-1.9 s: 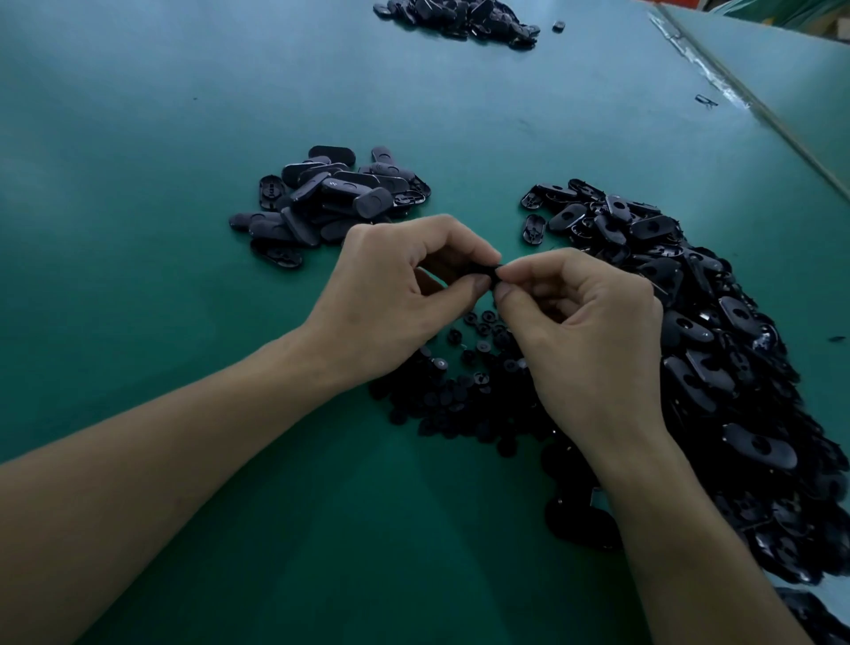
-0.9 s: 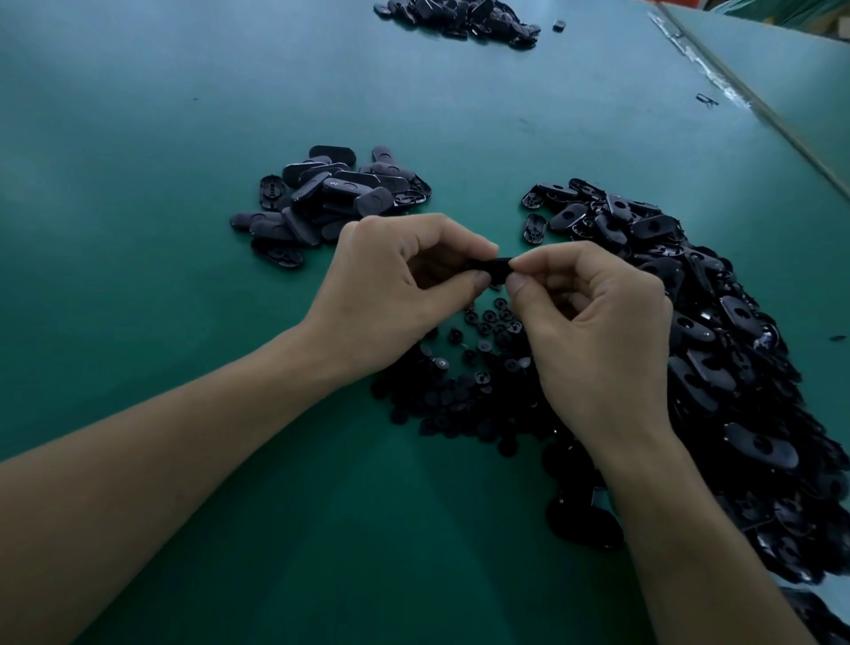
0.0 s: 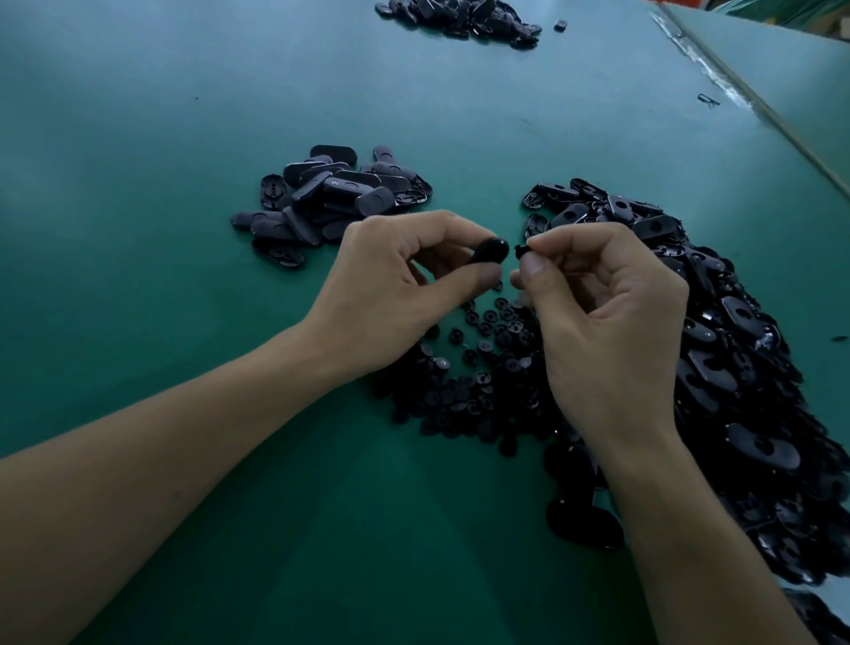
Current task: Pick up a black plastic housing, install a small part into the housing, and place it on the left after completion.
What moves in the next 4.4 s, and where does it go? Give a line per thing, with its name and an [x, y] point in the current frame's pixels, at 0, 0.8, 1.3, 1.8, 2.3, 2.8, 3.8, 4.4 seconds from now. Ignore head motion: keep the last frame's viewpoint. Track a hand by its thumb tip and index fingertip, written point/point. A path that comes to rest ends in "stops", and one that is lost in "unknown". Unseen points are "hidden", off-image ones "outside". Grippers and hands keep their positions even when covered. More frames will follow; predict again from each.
black oval plastic housing: [489, 251] [468, 254] [380, 165] hidden hidden hidden [330, 160] [330, 160]
small black round plastic part: [522, 250] [499, 273] hidden hidden hidden hidden hidden hidden
left hand: [494, 267]/[503, 244] [483, 252]/[477, 232] [387, 175]/[365, 122] [377, 191]/[342, 125] [409, 213]/[434, 211] [409, 213]/[433, 211] [453, 243]/[476, 230] [456, 260]/[494, 216]
right hand: [526, 249]/[530, 243] [503, 271]/[505, 266] [545, 265]/[521, 242] [571, 266]/[568, 256] [530, 313]/[532, 303] [552, 308]/[547, 296] [460, 310]/[460, 298] [457, 310]/[454, 296]

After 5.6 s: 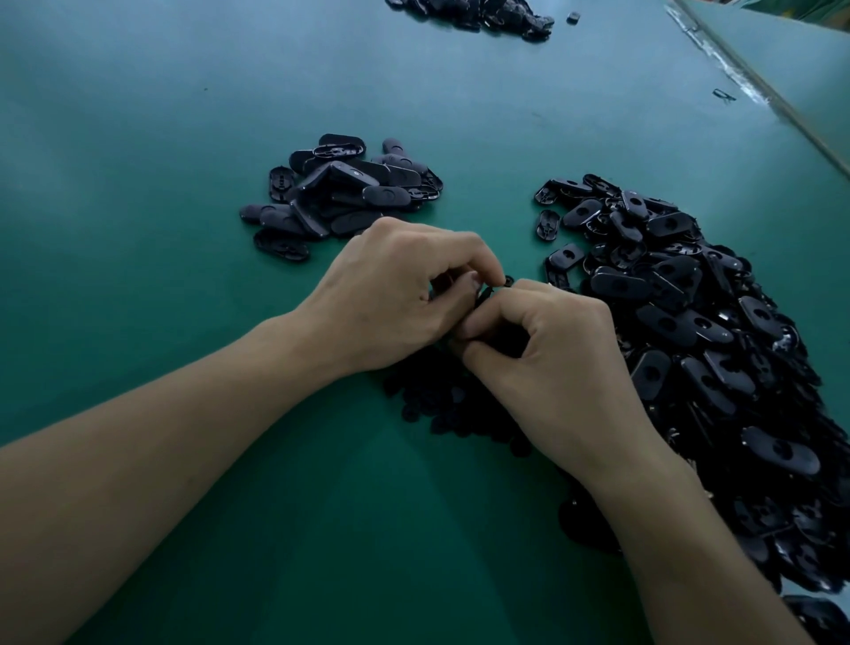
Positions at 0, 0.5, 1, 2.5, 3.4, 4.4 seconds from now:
black oval plastic housing: [481, 293] [478, 294] [475, 290] [497, 274] [506, 266] [492, 262]
left hand: [469, 273]/[495, 277] [468, 273]/[492, 278] [462, 269]/[488, 272] [484, 288]/[504, 258] [480, 281]/[500, 234] [481, 265]/[490, 217]
right hand: [465, 347]/[456, 342] [465, 341]/[453, 337] [476, 331]/[459, 324] [496, 290]/[498, 272] [522, 270]/[543, 261] [507, 267]/[516, 244]

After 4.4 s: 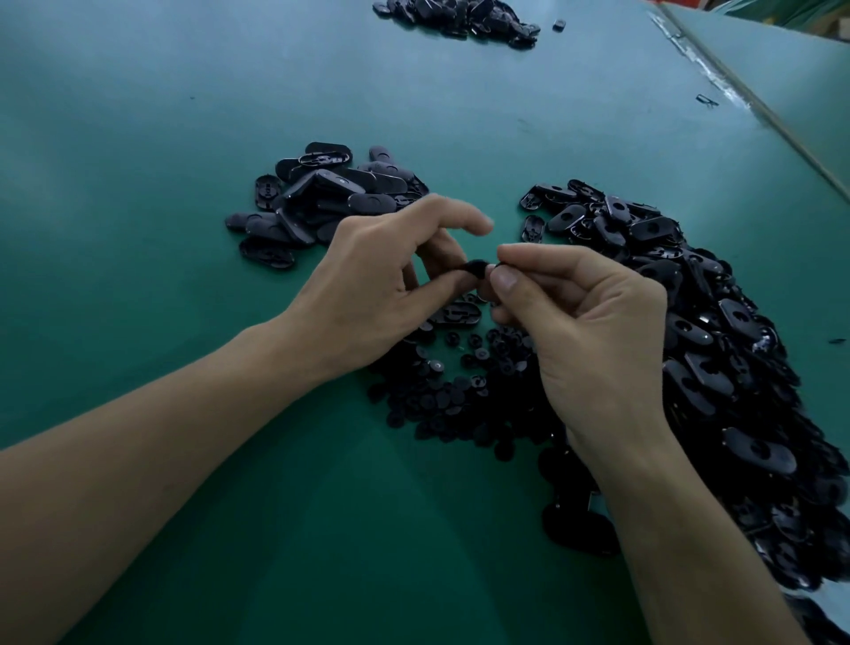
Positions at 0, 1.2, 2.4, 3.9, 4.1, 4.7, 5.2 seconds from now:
left hand: [467, 271]/[475, 225] [480, 269]/[495, 242] [474, 275]/[486, 250] [485, 283]/[483, 248] stops
right hand: [492, 274]/[499, 252] [491, 278]/[495, 271] [496, 276]/[489, 261] [495, 284]/[502, 265] stops

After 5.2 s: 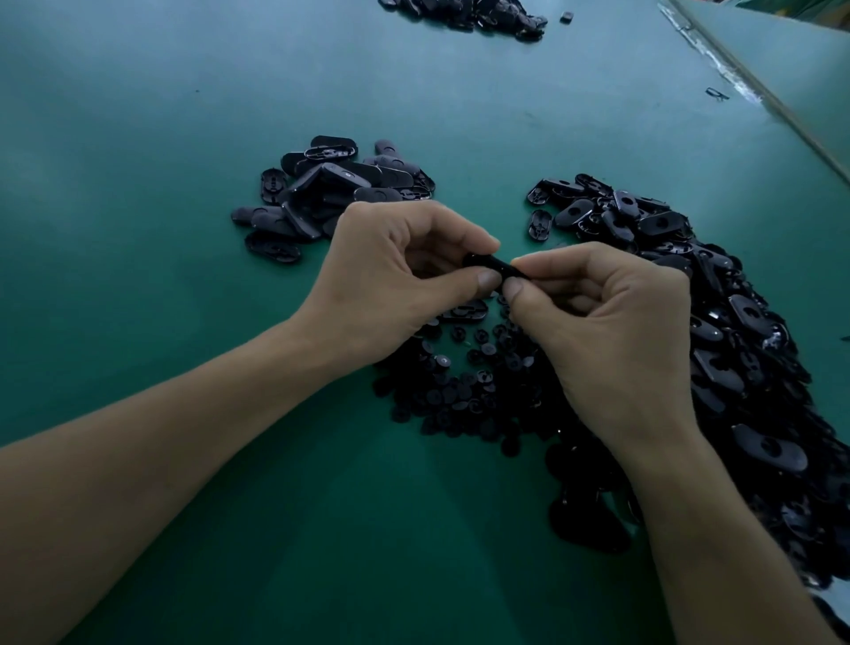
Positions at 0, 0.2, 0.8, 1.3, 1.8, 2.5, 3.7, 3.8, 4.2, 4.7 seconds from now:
right hand: [503, 278]/[513, 261] [504, 278]/[513, 253] [507, 259]/[499, 250] [502, 268]/[505, 267] [501, 275]/[506, 267] [505, 265]/[508, 255] [507, 267]/[514, 254] [505, 269]/[505, 254] [504, 269]/[500, 244] [507, 267]/[506, 229]

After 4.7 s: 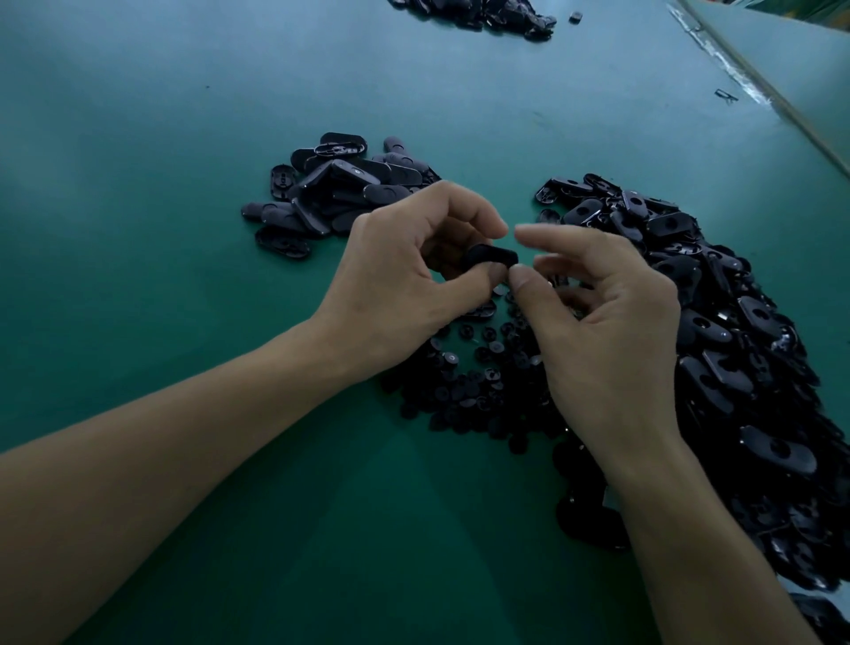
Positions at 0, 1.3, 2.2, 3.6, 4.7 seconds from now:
black oval plastic housing: [491, 255] [501, 267] [503, 258] [506, 271] [489, 252]
left hand: [500, 264]/[501, 229] [501, 287]/[500, 253] [496, 269]/[499, 239] [501, 281]/[507, 234] [498, 265]/[496, 234]
right hand: [514, 264]/[514, 227] [508, 285]/[516, 257] [515, 266]/[532, 221] [512, 286]/[515, 273] [514, 268]/[510, 250]

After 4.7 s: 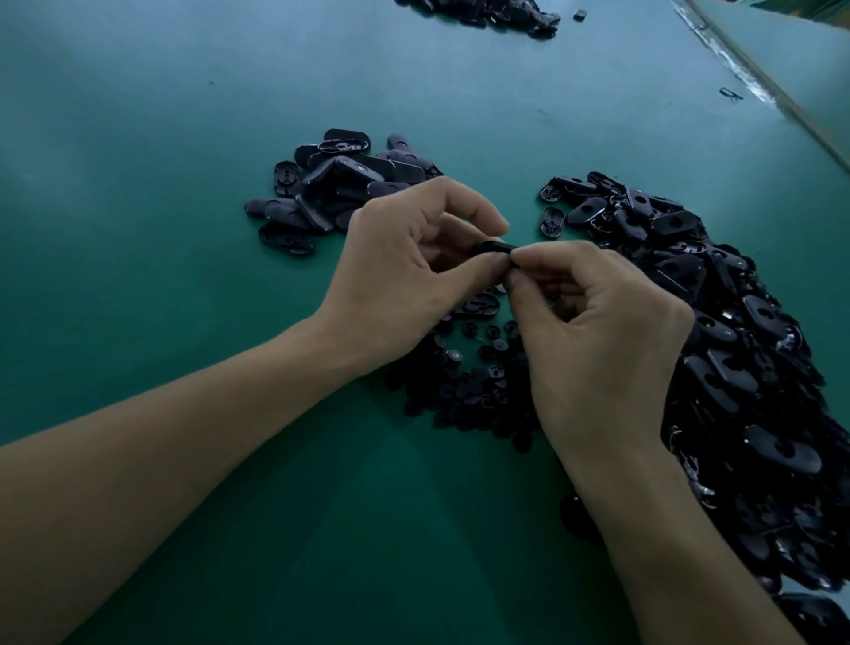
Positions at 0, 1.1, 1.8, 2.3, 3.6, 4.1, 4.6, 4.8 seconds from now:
black oval plastic housing: [494, 249] [514, 250] [489, 255] [497, 247] [506, 256] [496, 247] [498, 250] [504, 249]
right hand: [519, 265]/[515, 247] [522, 254]/[526, 256] [509, 265]/[505, 252] [510, 260]/[523, 212] [513, 268]/[518, 256] [510, 266]/[514, 250] stops

